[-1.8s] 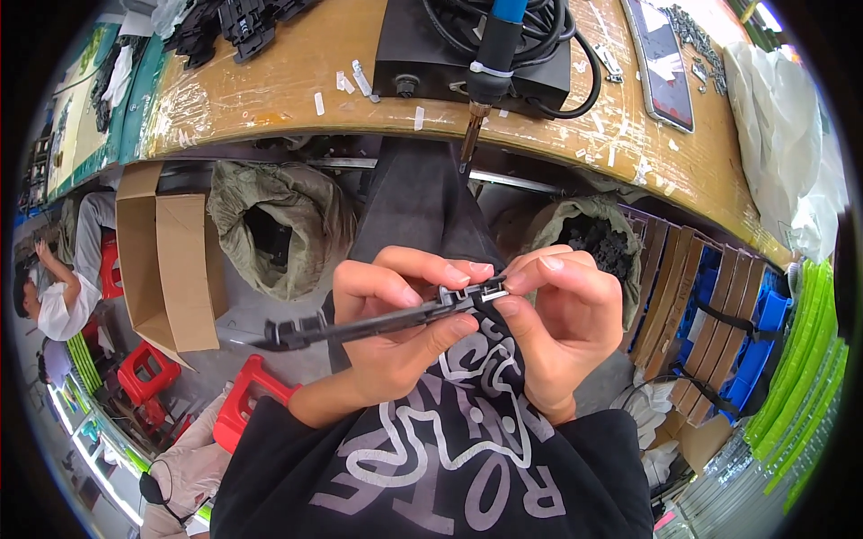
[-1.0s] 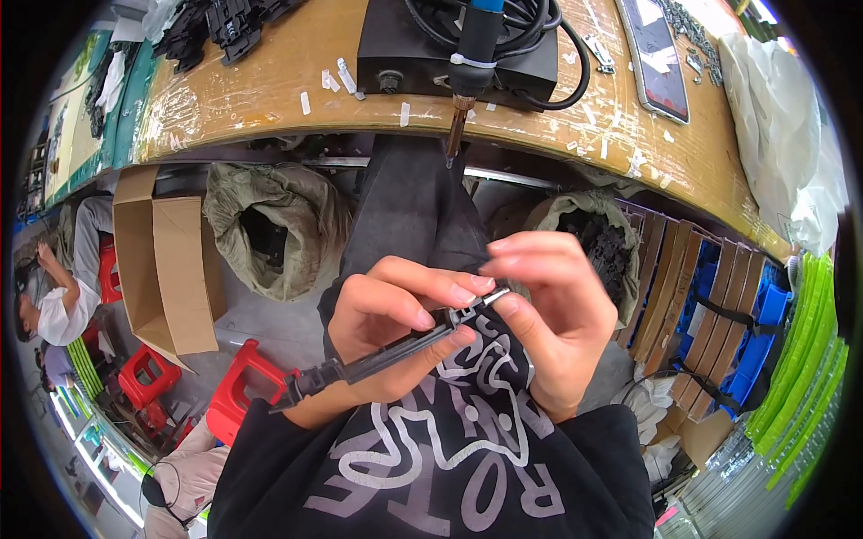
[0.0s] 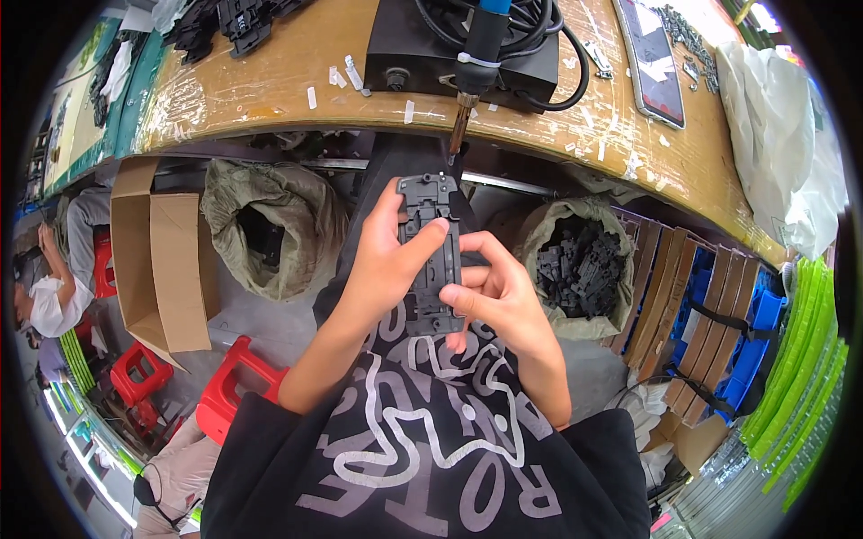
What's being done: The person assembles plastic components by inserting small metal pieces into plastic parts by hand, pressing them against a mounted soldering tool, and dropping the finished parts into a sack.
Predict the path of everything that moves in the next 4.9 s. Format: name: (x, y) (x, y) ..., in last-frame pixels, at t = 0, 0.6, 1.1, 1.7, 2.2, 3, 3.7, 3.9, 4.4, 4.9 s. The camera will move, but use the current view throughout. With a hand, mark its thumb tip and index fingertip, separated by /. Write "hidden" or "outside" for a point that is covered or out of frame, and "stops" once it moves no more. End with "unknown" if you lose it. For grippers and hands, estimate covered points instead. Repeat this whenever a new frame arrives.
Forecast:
black plastic chassis plate: (431, 253) (438, 246) (436, 237) (438, 239) (556, 228) hidden hidden hidden hidden hidden
black plastic chassis plate: hidden hidden hidden hidden hidden hidden (129, 169) (242, 271) (442, 328) (438, 330)
small silver metal piece: (441, 177) (449, 164) (446, 158) hidden hidden hidden hidden hidden hidden hidden
left hand: (444, 223)/(437, 193) (450, 213)/(444, 184) (447, 207)/(440, 177) (452, 206)/(443, 179) (361, 172)/(361, 167) (181, 25)/(184, 10) (68, 188)/(73, 146) (198, 227)/(205, 162) (450, 299)/(455, 260) (457, 293)/(465, 294)
right hand: (447, 290)/(450, 254) (455, 280)/(457, 240) (451, 273)/(454, 234) (454, 273)/(460, 231) (559, 234)/(570, 229) (689, 247)/(698, 246) (703, 71)/(702, 62) (697, 68)/(698, 65) (697, 65)/(699, 68) (683, 44)/(681, 34)

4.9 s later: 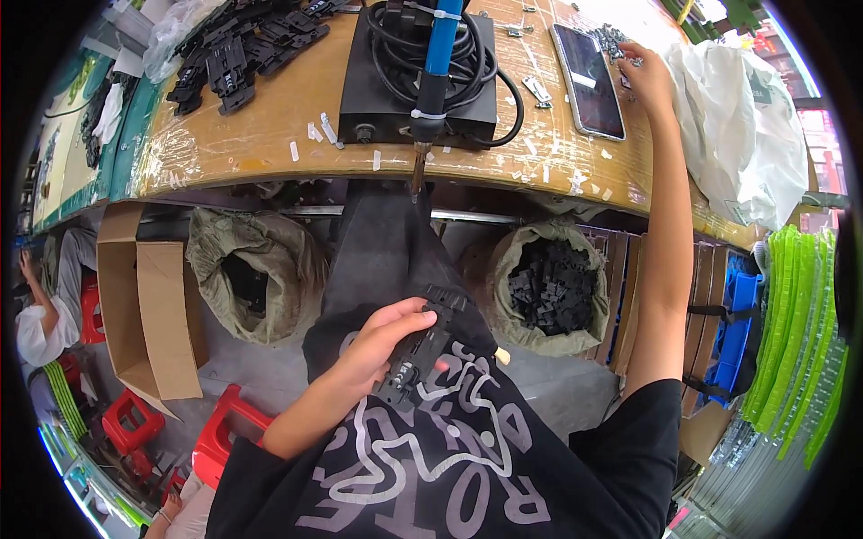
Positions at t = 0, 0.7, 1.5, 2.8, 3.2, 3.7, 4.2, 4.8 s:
black plastic chassis plate: (418, 350) (426, 325) (406, 283) (406, 310) (411, 334) (408, 316) (409, 273) (409, 268)
small silver metal piece: hidden hidden (488, 270) (483, 271) (488, 297) (447, 255) (413, 203) (414, 199)
left hand: (432, 315)/(439, 316) (437, 320)/(434, 294) (386, 296)/(364, 288) (393, 335)/(359, 320) (381, 324)/(385, 285) (409, 296)/(433, 264) (402, 242)/(406, 219) (403, 240)/(404, 214)
right hand: (623, 59)/(621, 49) (649, 64)/(651, 64) (489, 277)/(506, 267) (483, 275)/(494, 258) (480, 296)/(485, 284) (454, 276)/(453, 264) (440, 295)/(434, 266) (431, 302)/(433, 264)

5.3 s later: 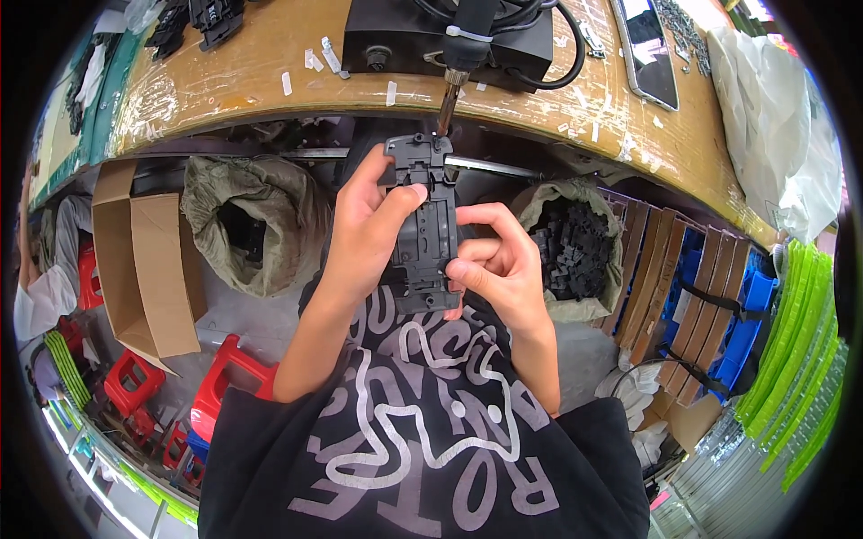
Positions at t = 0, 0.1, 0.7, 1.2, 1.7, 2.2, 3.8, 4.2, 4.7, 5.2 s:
black plastic chassis plate: (216, 13) (216, 13) (216, 13) (216, 13) (216, 13) (207, 2) (408, 322) (422, 308) (440, 339) (432, 355)
small silver metal piece: hidden hidden hidden hidden hidden hidden (537, 219) (490, 213) (478, 286) (478, 303)
right hand: (451, 265)/(455, 218) (449, 264)/(455, 218) (561, 234)/(568, 239) (574, 267)/(576, 271) (707, 145)/(718, 137) (701, 71)/(701, 63) (538, 229)/(554, 212) (509, 224)/(504, 212) (484, 296)/(492, 273) (487, 309)/(497, 297)

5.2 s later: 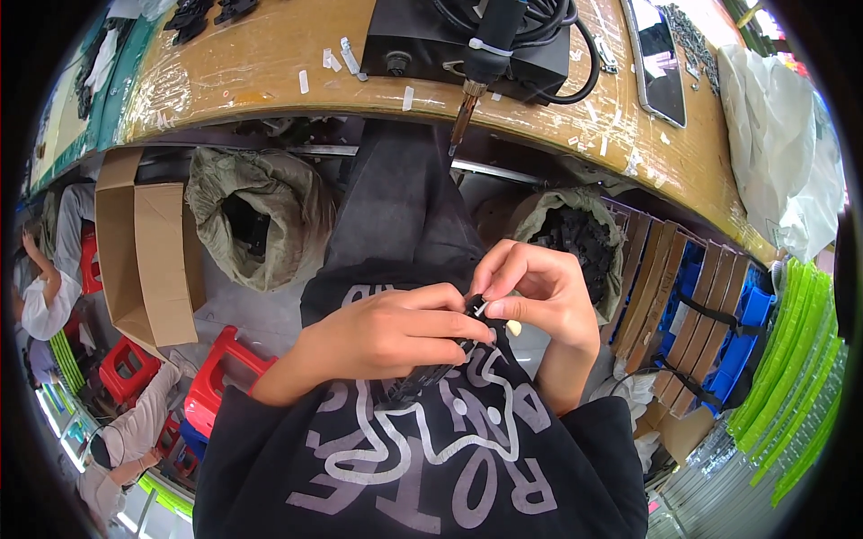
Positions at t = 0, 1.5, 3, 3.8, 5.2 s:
black plastic chassis plate: (434, 357) (435, 347) (435, 232) (436, 239) hidden
small silver metal piece: (481, 309) hidden (445, 149) (444, 156) hidden
left hand: (435, 359)/(452, 355) (458, 299)/(471, 237) (431, 172)/(428, 164) (430, 179)/(429, 170) (164, 116)/(160, 105)
right hand: (490, 315)/(501, 303) (507, 314)/(509, 311) (453, 263)/(452, 216) (452, 270)/(453, 222) (688, 235)/(703, 234)

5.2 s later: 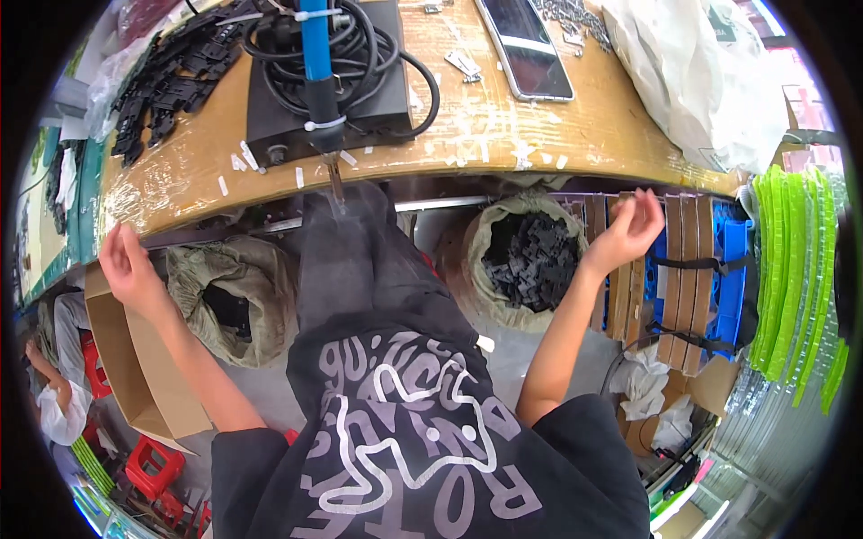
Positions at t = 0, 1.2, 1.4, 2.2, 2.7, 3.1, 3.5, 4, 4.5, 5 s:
black plastic chassis plate: hidden (115, 147) (133, 181) (397, 323) (400, 321) (401, 316) (401, 315) (402, 303) (404, 294) (403, 284)
small silver metal piece: hidden hidden (607, 54) (438, 263) (428, 289) (427, 297) (421, 298) (419, 291) (414, 289) (413, 279)
left hand: (131, 226)/(126, 217) (81, 156)/(86, 149) (72, 194)/(82, 180) (389, 292)/(400, 287) (424, 324)/(409, 304) (422, 319)/(407, 309) (419, 316)/(402, 308) (416, 308)/(396, 308) (405, 308)/(393, 300) (405, 300)/(393, 296)
right hand: (627, 200)/(641, 193) (604, 29)/(604, 24) (622, 67)/(617, 58) (445, 267)/(446, 251) (436, 291)/(432, 276) (435, 299)/(432, 285) (433, 300)/(432, 291) (429, 293)/(428, 282) (425, 290)/(423, 279) (420, 281)/(417, 269)

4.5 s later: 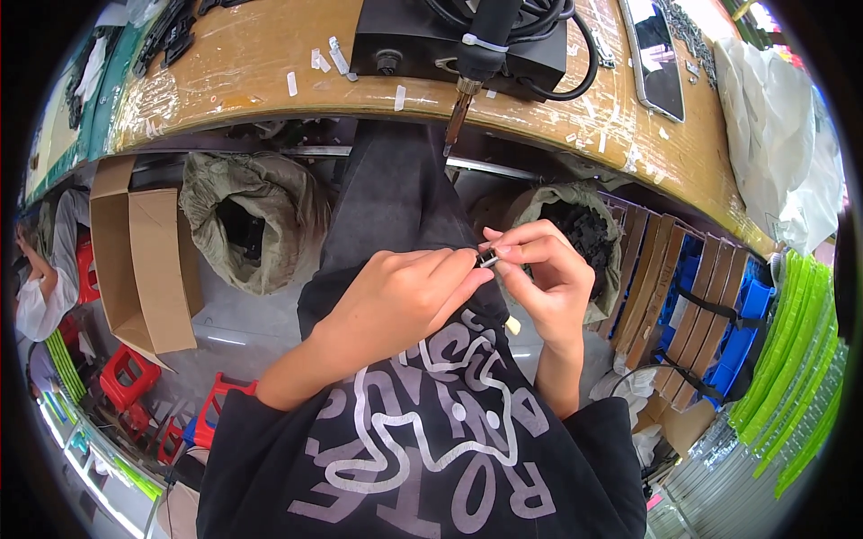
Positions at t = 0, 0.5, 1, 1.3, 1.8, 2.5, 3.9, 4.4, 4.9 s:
black plastic chassis plate: (475, 264) (476, 252) (424, 314) (391, 281) (414, 250) (423, 238) (429, 229) (545, 226) hidden
small silver metal piece: (488, 261) (489, 251) (482, 273) (466, 232) (441, 174) (443, 154) (443, 142) hidden hidden
left hand: (472, 280)/(460, 267) (475, 271)/(462, 263) (450, 269)/(472, 265) (418, 244)/(450, 246) (421, 195)/(432, 180) (421, 178)/(425, 163) (427, 169)/(430, 170) (269, 172)/(278, 166) (175, 173)/(182, 160)
right hand: (497, 266)/(502, 254) (495, 254)/(497, 241) (487, 274)/(487, 258) (456, 253)/(453, 239) (464, 241)/(458, 203) (439, 286)/(444, 232) (449, 273)/(450, 222) (538, 240)/(551, 232) (555, 248)/(570, 237)

